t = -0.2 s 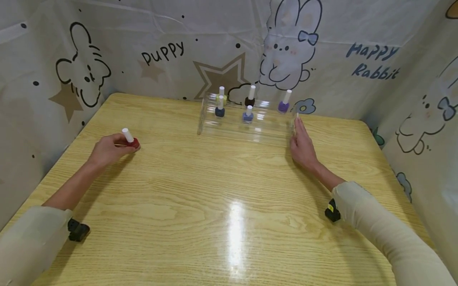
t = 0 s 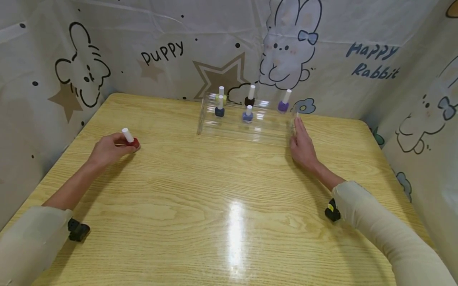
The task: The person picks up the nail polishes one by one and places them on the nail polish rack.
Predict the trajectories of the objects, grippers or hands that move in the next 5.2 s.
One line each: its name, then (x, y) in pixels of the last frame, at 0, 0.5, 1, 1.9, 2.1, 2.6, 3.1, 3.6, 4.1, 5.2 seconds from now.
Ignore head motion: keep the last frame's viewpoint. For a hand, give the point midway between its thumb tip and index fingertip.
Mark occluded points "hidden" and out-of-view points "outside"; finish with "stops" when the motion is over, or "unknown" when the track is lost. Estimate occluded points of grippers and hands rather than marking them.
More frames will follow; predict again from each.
red nail polish bottle with white cap: (131, 140) (144, 135) (194, 115) (279, 110) (287, 110) (289, 112) (287, 112) (284, 115) stops
left hand: (138, 145) (148, 138) (196, 122) (278, 115) (284, 115) (286, 116) (284, 116) (281, 118) stops

